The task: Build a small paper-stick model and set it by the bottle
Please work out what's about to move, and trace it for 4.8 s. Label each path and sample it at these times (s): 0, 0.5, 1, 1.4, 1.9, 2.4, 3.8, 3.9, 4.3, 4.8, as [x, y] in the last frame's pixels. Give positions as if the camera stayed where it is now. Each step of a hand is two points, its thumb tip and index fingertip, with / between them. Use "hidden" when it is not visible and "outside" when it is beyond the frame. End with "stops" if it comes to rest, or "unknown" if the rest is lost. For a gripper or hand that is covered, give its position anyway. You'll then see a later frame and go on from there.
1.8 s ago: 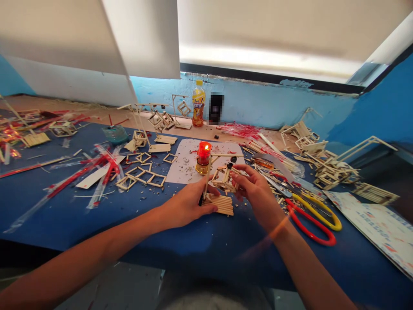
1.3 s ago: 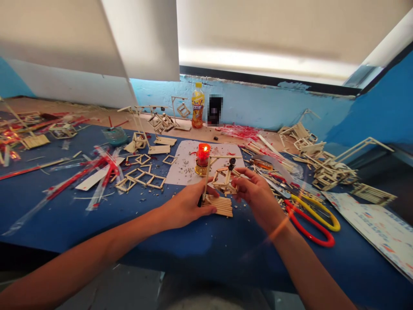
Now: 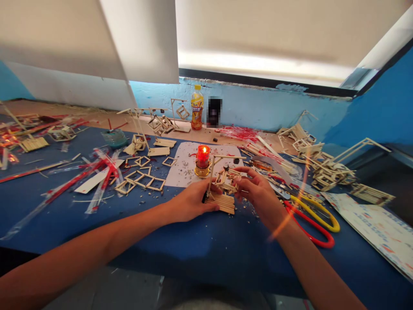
left hand: [220, 208]/[222, 190] [221, 208]/[222, 193] [220, 207]/[222, 191] [220, 207]/[222, 181] [220, 208]/[221, 185] [220, 207]/[221, 192] stops
right hand: [233, 177]/[234, 171] [236, 180]/[236, 172] [237, 179]/[237, 172] [235, 179]/[233, 173] [234, 179]/[225, 172] [234, 170]/[230, 168] [235, 170]/[229, 170] [235, 170]/[229, 171] [236, 171]/[230, 169] [233, 167]/[226, 164]

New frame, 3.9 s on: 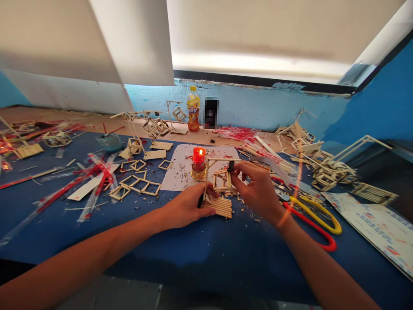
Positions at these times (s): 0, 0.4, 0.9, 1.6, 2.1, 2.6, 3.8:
wooden stick swing model with slatted base: [219, 194] [219, 194] [219, 194] [219, 194] [219, 194] [220, 192] [261, 206]
left hand: [217, 211]/[217, 197] [217, 211]/[218, 196] [217, 212]/[217, 197] [217, 211]/[216, 196] [216, 211]/[216, 196] [220, 214]/[221, 197] [233, 215]/[239, 215]
right hand: [231, 173]/[224, 174] [232, 174]/[226, 172] [228, 170]/[221, 167] [228, 170]/[222, 167] [229, 171]/[223, 171] [212, 205]/[212, 190] [281, 180]/[275, 188]

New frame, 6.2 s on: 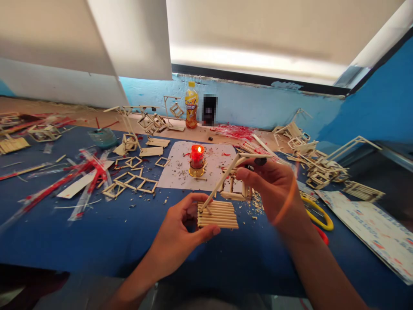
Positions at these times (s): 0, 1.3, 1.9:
left hand: [223, 226]/[211, 204] [221, 228]/[208, 205] [218, 218]/[204, 198]
right hand: [235, 170]/[235, 165] [263, 175]/[259, 142] [238, 185]/[234, 173]

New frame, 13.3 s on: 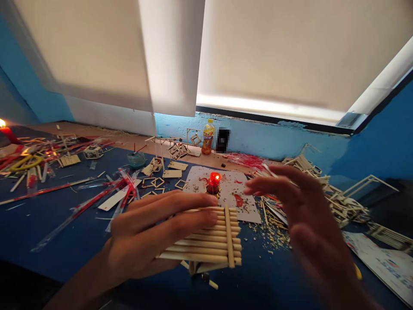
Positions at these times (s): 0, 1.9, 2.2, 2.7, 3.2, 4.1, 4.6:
wooden stick swing model with slatted base: [206, 239] hidden hidden hidden [199, 229] [223, 243] [220, 240]
small translucent glue stick piece: hidden hidden hidden hidden [243, 195] [240, 221] [236, 218]
right hand: [286, 213]/[273, 170] [242, 191]/[235, 188] [237, 194]/[235, 189] [245, 186]/[236, 182] [247, 192]/[242, 179] [246, 223]/[244, 206] [242, 226]/[239, 210]

